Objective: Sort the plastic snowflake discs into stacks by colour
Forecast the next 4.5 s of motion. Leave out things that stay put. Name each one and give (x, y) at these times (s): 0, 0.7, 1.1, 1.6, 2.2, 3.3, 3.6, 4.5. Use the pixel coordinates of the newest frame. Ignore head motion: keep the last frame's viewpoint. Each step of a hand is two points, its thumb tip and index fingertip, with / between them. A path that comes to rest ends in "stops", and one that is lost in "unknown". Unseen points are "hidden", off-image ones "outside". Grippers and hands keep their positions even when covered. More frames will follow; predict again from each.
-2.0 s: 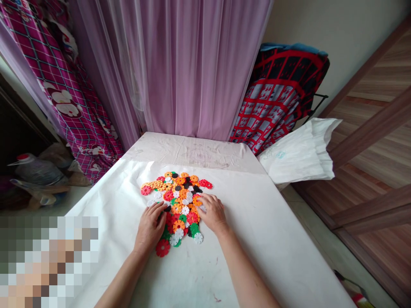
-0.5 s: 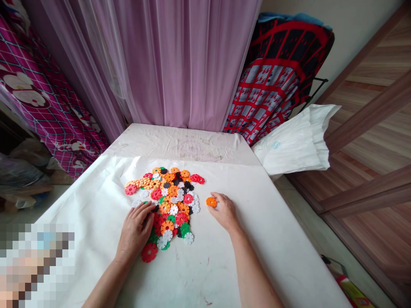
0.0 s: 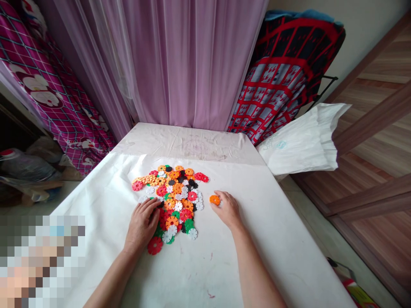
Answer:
red snowflake disc: (186, 215) (185, 216) (203, 211) hidden hidden hidden hidden hidden
red snowflake disc: (192, 196) (192, 196) (192, 196) (192, 196) (194, 197) (211, 216) (211, 218) (211, 214)
right hand: (213, 203)/(213, 193) (182, 220)/(182, 212) (201, 216)/(200, 206) (203, 207)/(200, 205) (191, 202)/(192, 190) (212, 221)/(210, 207) (211, 204)/(209, 197) (212, 216)/(209, 207)

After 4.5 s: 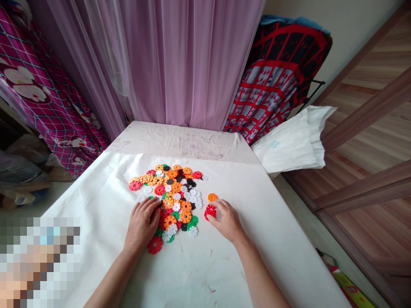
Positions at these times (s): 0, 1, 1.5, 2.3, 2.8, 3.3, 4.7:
red snowflake disc: (199, 175) (199, 175) (200, 173) (210, 215) stops
right hand: (212, 214)/(208, 205) (203, 182)/(199, 178) (200, 177)/(199, 170) (213, 218)/(207, 212) (207, 184)/(203, 179) (195, 178)/(193, 172) (202, 168)/(201, 168)

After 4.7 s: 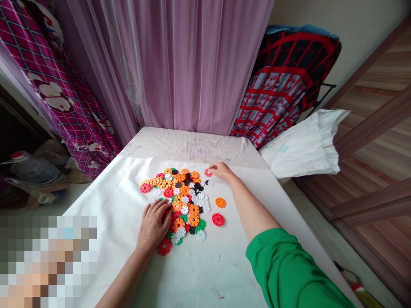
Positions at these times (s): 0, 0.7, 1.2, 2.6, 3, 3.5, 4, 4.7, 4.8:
red snowflake disc: (208, 172) (218, 219) (218, 220) (220, 226) stops
white snowflake disc: hidden (206, 209) (206, 209) (211, 210) (236, 215) (236, 217) (236, 217) hidden hidden
white snowflake disc: (201, 235) (201, 235) (201, 235) (201, 235) (201, 235) (202, 234) (216, 224) (236, 217) (236, 217)
right hand: (209, 172)/(208, 172) (219, 214)/(220, 214) (216, 222)/(211, 214) (211, 213)/(208, 208) (237, 218)/(234, 212) (205, 234)/(205, 231) (217, 225)/(215, 220) (236, 218)/(234, 214) (236, 218)/(234, 214)

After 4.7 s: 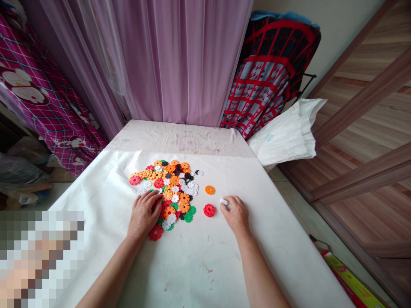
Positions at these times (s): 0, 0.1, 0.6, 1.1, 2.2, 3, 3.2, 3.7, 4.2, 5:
pile of coloured snowflake discs: (168, 190) (168, 190) (168, 189) (169, 179) (164, 177) stops
white snowflake disc: hidden hidden hidden hidden (194, 182) (224, 198) (223, 199) (223, 198) (222, 197) hidden
left hand: (160, 202)/(161, 197) (160, 202)/(161, 197) (181, 231)/(175, 203) (183, 193)/(176, 176) (159, 190)/(158, 182) (156, 189)/(156, 183) (153, 193)/(153, 186) (147, 203)/(148, 194) (148, 203)/(149, 194) (151, 199)/(150, 191)
right hand: (224, 203)/(223, 200) (224, 203)/(223, 200) (221, 201)/(218, 201) (221, 201)/(218, 201) (196, 187)/(190, 182) (226, 196)/(226, 193) (224, 198)/(224, 194) (223, 203)/(220, 196) (222, 196)/(219, 193) (205, 186)/(203, 179)

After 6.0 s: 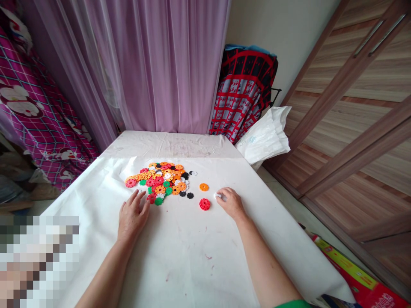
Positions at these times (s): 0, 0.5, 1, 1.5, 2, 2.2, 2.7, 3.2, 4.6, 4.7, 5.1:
black snowflake disc: (190, 195) (190, 195) (192, 194) (221, 193) (218, 194) (218, 197) (218, 196) (219, 195) hidden hidden hidden
black snowflake disc: (182, 193) (182, 193) (182, 193) (182, 193) (182, 193) (182, 193) (182, 193) (182, 193) (184, 193) (185, 194) (193, 195)
right hand: (218, 196)/(217, 195) (213, 193)/(210, 193) (192, 197)/(191, 193) (222, 197)/(220, 194) (221, 195)/(219, 193) (218, 189)/(214, 188) (198, 186)/(195, 185) (217, 199)/(218, 195) (183, 196)/(183, 191) (183, 198)/(183, 191) (192, 191)/(192, 184)

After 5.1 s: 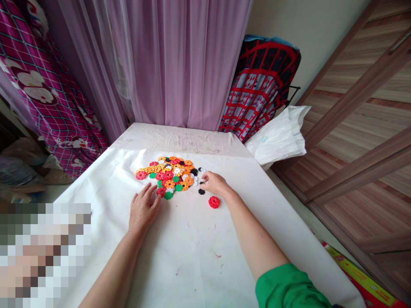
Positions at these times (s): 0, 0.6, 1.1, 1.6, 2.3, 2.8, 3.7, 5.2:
white snowflake disc: hidden (196, 180) (196, 183) (205, 179) (227, 193) (223, 191) hidden hidden
white snowflake disc: (203, 169) (203, 169) (203, 169) (203, 169) (203, 169) (203, 169) (203, 170) (224, 192)
right hand: (201, 188)/(200, 180) (201, 194)/(198, 190) (196, 187)/(194, 180) (204, 183)/(203, 177) (228, 197)/(224, 192) (224, 196)/(220, 192) (203, 172)/(201, 168) (231, 199)/(229, 200)

